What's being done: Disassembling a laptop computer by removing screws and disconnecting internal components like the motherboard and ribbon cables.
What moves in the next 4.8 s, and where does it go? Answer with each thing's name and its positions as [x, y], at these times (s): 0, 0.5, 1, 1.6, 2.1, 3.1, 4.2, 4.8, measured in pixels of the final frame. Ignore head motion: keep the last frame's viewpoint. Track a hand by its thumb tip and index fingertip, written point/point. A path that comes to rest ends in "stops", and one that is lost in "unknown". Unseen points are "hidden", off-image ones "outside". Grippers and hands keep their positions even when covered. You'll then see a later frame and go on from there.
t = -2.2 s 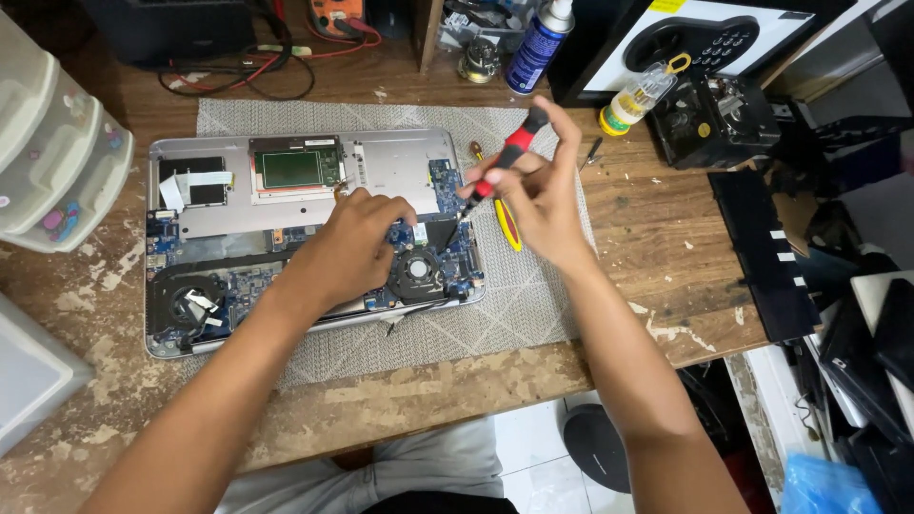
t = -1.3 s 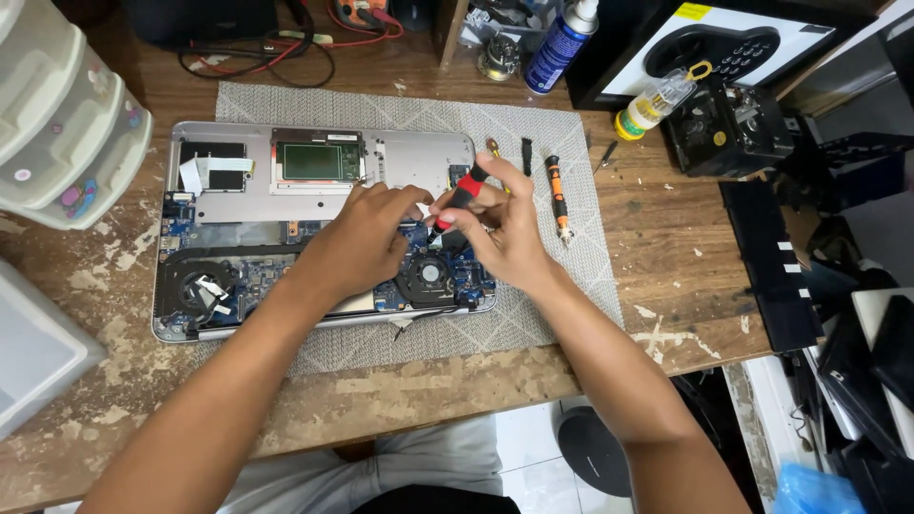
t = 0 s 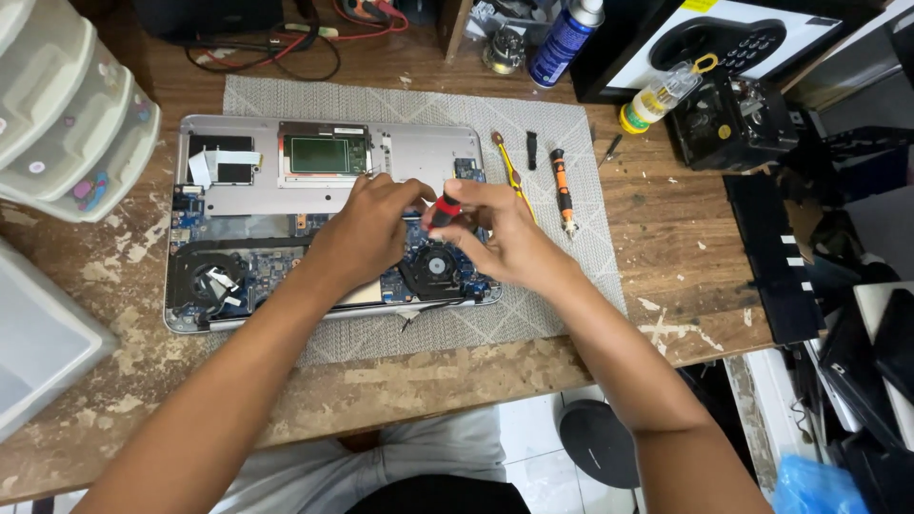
red and black screwdriver: [443, 213] [511, 165] [526, 155] [549, 144] [535, 158] [526, 156] [532, 162] [528, 166]
opened silver laptop: [333, 223] [333, 223] [333, 223] [337, 229] [329, 243] [336, 239] [330, 216] [329, 217]
left hand: [390, 221]/[424, 205] [395, 218]/[424, 200] [404, 227]/[423, 217] [469, 264]/[468, 219] [471, 270]/[474, 235] [480, 287]/[474, 239] [470, 291]/[475, 244] [470, 289]/[479, 243]
right hand: [438, 227]/[443, 183] [489, 182]/[562, 116] [504, 169]/[570, 109] [529, 155]/[586, 107] [518, 171]/[569, 117] [511, 176]/[546, 122] [513, 177]/[562, 116] [508, 188]/[550, 130]

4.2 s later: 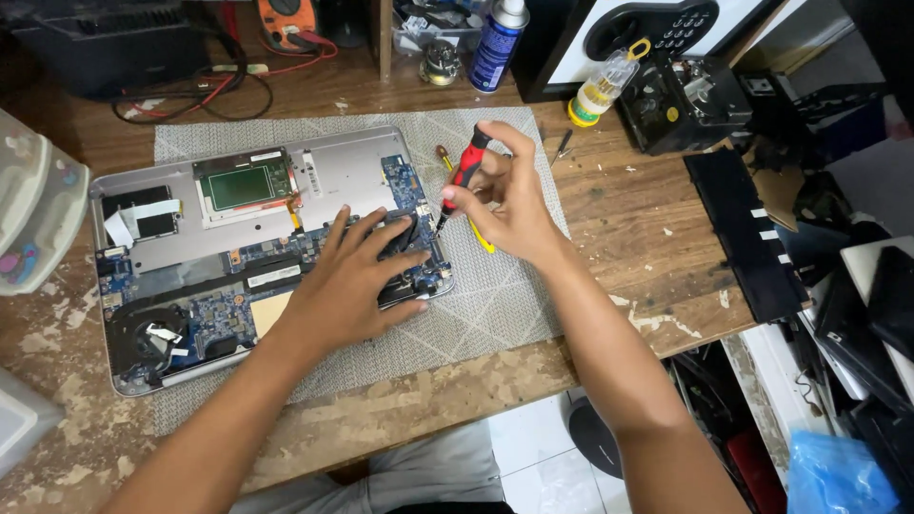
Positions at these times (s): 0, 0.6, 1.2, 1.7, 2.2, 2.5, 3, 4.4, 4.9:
red and black screwdriver: [463, 174] [458, 179] [455, 185] [447, 184] [467, 163] [453, 168] [479, 147] [409, 171] [431, 172]
opened silver laptop: [269, 254] [266, 255] [266, 255] [269, 254] [270, 255] [264, 278] stops
left hand: [423, 310]/[423, 262] [421, 309]/[427, 261] [413, 311]/[420, 299] [425, 299]/[415, 262] [382, 250]/[371, 227] [377, 255]/[376, 249] [308, 229]/[311, 202] [317, 225]/[317, 196] [346, 223]/[347, 210]
right hand: [447, 191]/[483, 124] [444, 202]/[472, 140] [441, 207]/[468, 151] [432, 207]/[456, 150] [454, 179]/[509, 110] [439, 185]/[488, 119] [474, 152]/[517, 122] [423, 170]/[442, 147] [449, 166]/[476, 134]

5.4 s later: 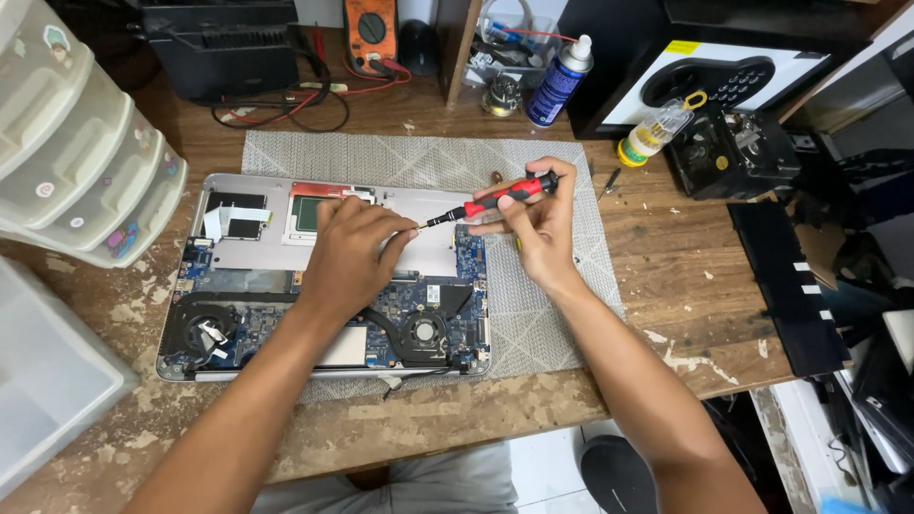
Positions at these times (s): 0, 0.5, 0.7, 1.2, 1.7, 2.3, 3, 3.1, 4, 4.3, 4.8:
red and black screwdriver: [493, 200] [491, 198] [491, 197] [511, 185] [521, 192] [528, 204] [503, 236] [503, 236] [501, 250] stops
opened silver laptop: [330, 278] [330, 278] [330, 278] [330, 278] [329, 275] [330, 259] stops
left hand: [411, 233]/[415, 230] [412, 232]/[416, 229] [411, 230]/[419, 225] [440, 305]/[418, 217] [428, 376]/[439, 312] [452, 323]/[480, 303] [452, 323]/[477, 317] [452, 323]/[477, 317] [457, 323]/[474, 311] [459, 321]/[472, 311] [456, 333]/[466, 316]
right hand: [507, 199]/[533, 165] [507, 195]/[532, 164] [502, 198]/[530, 160] [524, 186]/[560, 148] [531, 187]/[577, 147] [518, 211]/[571, 160] [494, 252]/[524, 206] [493, 253]/[521, 210] [489, 272]/[515, 231] [476, 279]/[502, 241] [486, 273]/[515, 228]

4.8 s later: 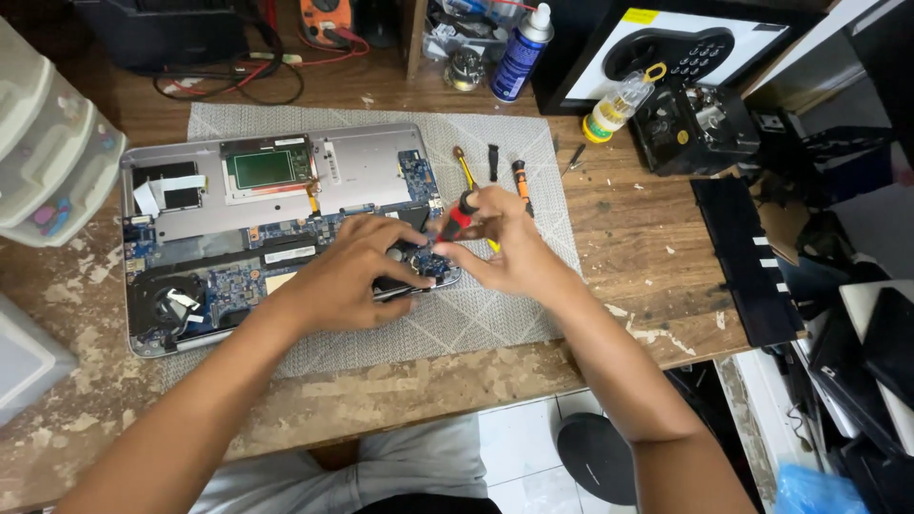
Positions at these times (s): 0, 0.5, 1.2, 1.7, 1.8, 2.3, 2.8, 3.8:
left hand: [412, 307]/[423, 290] [404, 307]/[422, 285] [413, 276]/[421, 267] [412, 275]/[416, 267] [413, 272]/[418, 264] [414, 270]/[419, 263] [415, 269]/[420, 262] [418, 282]/[429, 248]
right hand: [442, 246]/[468, 199] [439, 236]/[468, 194] [448, 241]/[473, 188] [442, 238]/[471, 193] [438, 246]/[459, 190] [436, 241]/[472, 192] [432, 236]/[445, 190] [438, 239]/[465, 189]

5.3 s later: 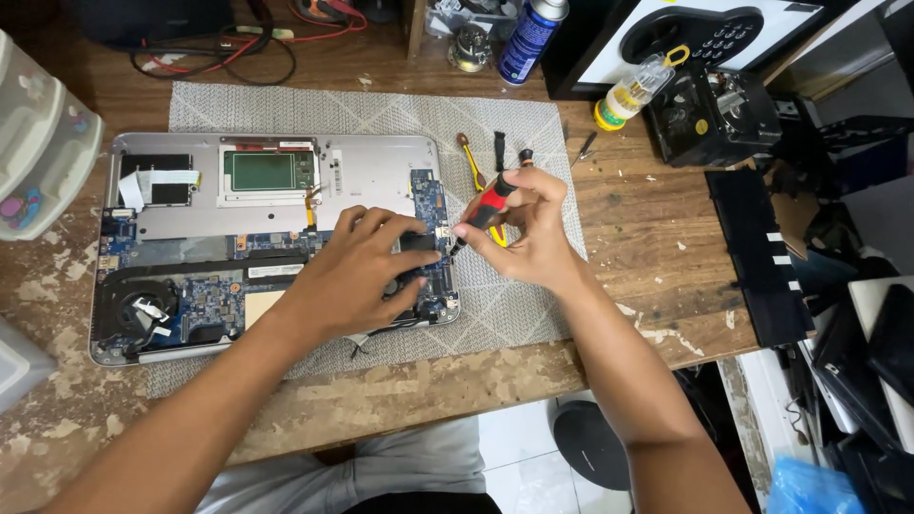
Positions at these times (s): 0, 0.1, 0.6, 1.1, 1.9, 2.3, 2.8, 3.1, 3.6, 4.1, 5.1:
red and black screwdriver: [483, 214] [484, 214] [480, 219] [471, 229] [511, 162] [484, 188] [481, 195] [475, 205] [470, 211] stops
left hand: [419, 284]/[432, 264] [419, 283]/[434, 265] [406, 280]/[431, 264] [395, 274]/[433, 250] [404, 265]/[413, 240] [413, 349]/[433, 266] [426, 297]/[434, 276] [425, 296]/[439, 285] [429, 295]/[439, 291] [419, 235]/[437, 221] [499, 231]/[502, 204]
right hand: [465, 228]/[512, 177] [465, 229]/[511, 178] [471, 243]/[501, 193] [460, 249]/[488, 207] [491, 179]/[560, 112] [472, 201]/[542, 119] [467, 210]/[518, 141] [454, 225]/[506, 160] [449, 229]/[491, 171] [446, 237]/[478, 180] [456, 239]/[479, 183]

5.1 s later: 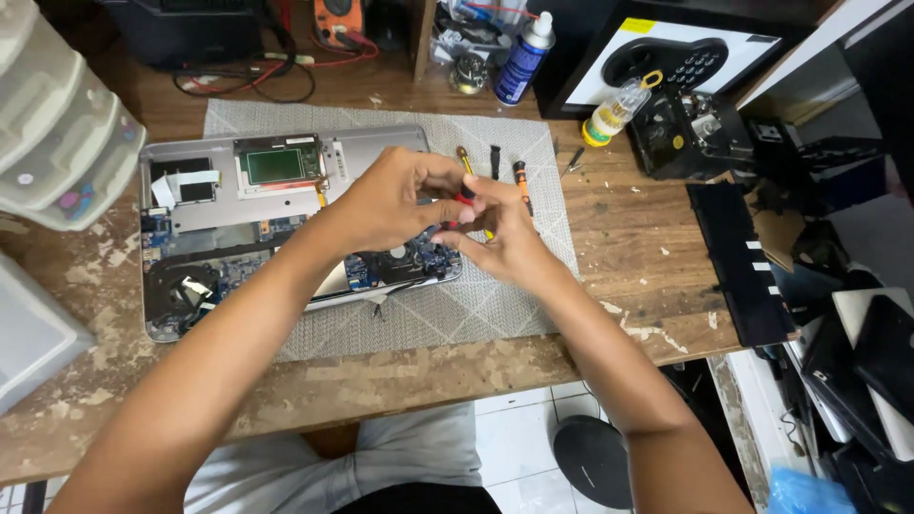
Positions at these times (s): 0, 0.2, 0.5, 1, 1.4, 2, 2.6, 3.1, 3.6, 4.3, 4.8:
red and black screwdriver: [460, 208] [455, 205] [453, 214] [448, 214] [450, 215] [449, 221] [486, 184] [477, 195] [462, 205] [465, 201] [457, 207]
left hand: [487, 219]/[490, 198] [483, 224]/[477, 188] [463, 226]/[466, 214] [456, 226]/[458, 174] [433, 269]/[426, 251] [436, 297]/[437, 293] [438, 296]/[442, 281] [430, 288]/[434, 271] [442, 278]/[426, 270] [475, 213]/[463, 195] [460, 215]/[471, 195]
right hand: [452, 236]/[473, 185] [455, 238]/[466, 190] [445, 241]/[463, 193] [442, 238]/[452, 189] [438, 239]/[455, 188] [441, 242]/[456, 196] [471, 201]/[525, 137] [459, 217]/[503, 150] [446, 226]/[480, 166] [454, 234]/[474, 182] [440, 234]/[460, 186]

